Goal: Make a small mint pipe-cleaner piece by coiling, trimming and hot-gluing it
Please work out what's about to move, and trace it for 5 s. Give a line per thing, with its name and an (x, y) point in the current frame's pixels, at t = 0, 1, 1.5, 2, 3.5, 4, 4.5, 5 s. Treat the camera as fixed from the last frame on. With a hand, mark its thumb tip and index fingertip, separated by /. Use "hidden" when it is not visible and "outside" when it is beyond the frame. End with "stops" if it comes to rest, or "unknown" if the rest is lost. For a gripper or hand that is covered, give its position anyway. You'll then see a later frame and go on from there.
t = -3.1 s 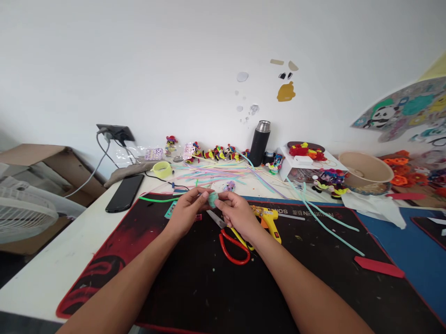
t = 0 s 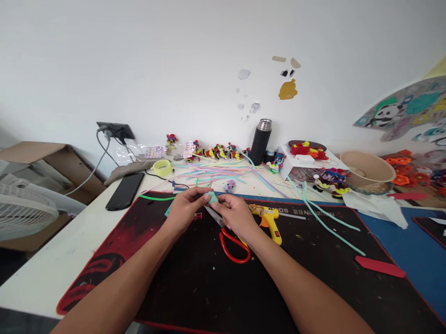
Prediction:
right hand: (209, 201)/(211, 204) (211, 202)/(213, 205) (211, 201)/(216, 205) (208, 201)/(216, 205) (210, 200)/(216, 205) (209, 200)/(216, 206) (217, 192)/(219, 195) (214, 198)/(214, 199)

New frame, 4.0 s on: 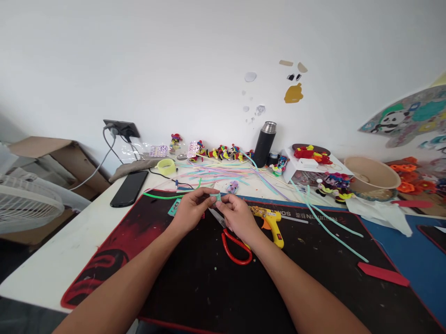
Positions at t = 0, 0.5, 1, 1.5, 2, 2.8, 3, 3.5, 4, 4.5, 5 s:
mint coiled pipe-cleaner piece: (217, 198) (216, 203) (215, 206) (212, 207) (211, 209) (213, 211) (215, 209) (217, 206) (219, 205) (218, 206) (213, 196)
left hand: (219, 198)/(218, 194) (218, 196)/(215, 194) (220, 198)/(214, 195) (218, 199)/(213, 195) (217, 199)/(213, 196) (219, 203)/(215, 203) (221, 202)/(216, 202) (219, 202)/(216, 202) (222, 201)/(216, 201) (222, 202)/(216, 200) (216, 195)/(209, 191)
right hand: (213, 200)/(219, 206) (221, 193)/(223, 195) (218, 199)/(218, 199) (216, 201)/(220, 201) (215, 201)/(220, 203) (215, 203)/(222, 205) (216, 201)/(221, 203) (220, 195)/(224, 197) (217, 198)/(219, 198) stops

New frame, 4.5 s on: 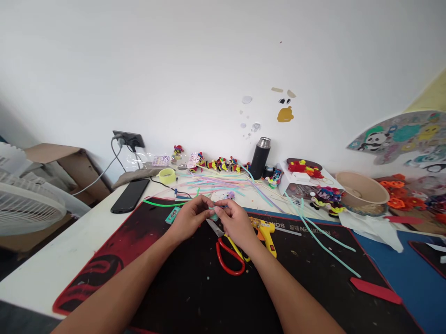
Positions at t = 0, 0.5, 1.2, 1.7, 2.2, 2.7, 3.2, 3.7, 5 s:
mint coiled pipe-cleaner piece: (214, 214) (209, 204) (212, 207) (212, 210) (212, 211) (212, 211) (212, 209) stops
left hand: (218, 210)/(212, 209) (212, 203)/(206, 200) (209, 201)/(210, 202) (211, 204)/(213, 206) (211, 204)/(215, 206) (213, 207)/(214, 206) (215, 208)/(216, 202) (217, 210)/(218, 208) (215, 210)/(220, 202)
right hand: (215, 208)/(214, 208) (212, 207)/(213, 207) (208, 210)/(209, 216) (208, 214)/(208, 219) (208, 214)/(210, 221) (208, 215)/(212, 223) (208, 215)/(213, 223) (209, 212)/(210, 217) (216, 206)/(218, 208)

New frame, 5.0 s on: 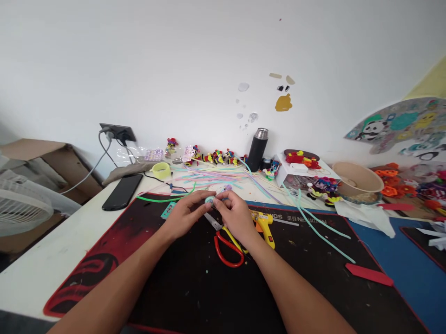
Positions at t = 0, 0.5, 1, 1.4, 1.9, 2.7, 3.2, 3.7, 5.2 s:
mint coiled pipe-cleaner piece: (210, 200) (208, 201) (209, 203) (209, 205) (209, 210) (209, 211) (208, 210) (207, 208) (202, 202)
left hand: (212, 204)/(217, 195) (211, 202)/(211, 198) (214, 205)/(214, 201) (213, 206)/(214, 202) (212, 210)/(216, 207) (214, 210)/(216, 208) (211, 206)/(211, 204) (211, 204)/(210, 202) (204, 198)/(204, 197)
right hand: (213, 200)/(215, 202) (213, 202)/(214, 204) (215, 204)/(216, 209) (214, 205)/(215, 210) (214, 210)/(213, 213) (214, 212)/(215, 214) (212, 210)/(215, 212) (211, 207)/(215, 209) (262, 225)/(269, 232)

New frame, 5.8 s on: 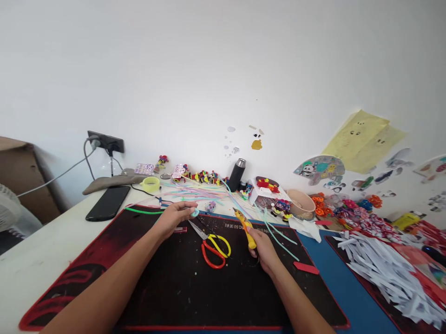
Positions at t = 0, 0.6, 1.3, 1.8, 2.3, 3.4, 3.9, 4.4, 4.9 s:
yellow hot glue gun: (245, 227) (236, 214) (222, 212) stops
right hand: (246, 225)/(248, 239) (235, 213)/(232, 221) (221, 212)/(214, 221) (218, 213)/(214, 227) (217, 214)/(214, 230) (217, 214)/(215, 235) stops

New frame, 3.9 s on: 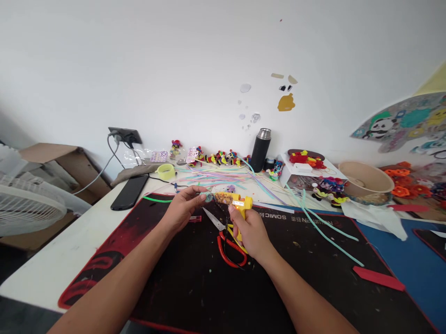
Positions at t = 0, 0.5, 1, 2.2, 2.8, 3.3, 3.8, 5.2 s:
right hand: (230, 204)/(232, 231) (230, 205)/(233, 230) (229, 205)/(233, 232) (226, 207)/(234, 237) (225, 208)/(233, 237) (227, 206)/(228, 224) (228, 205)/(227, 221) (228, 206)/(231, 230)

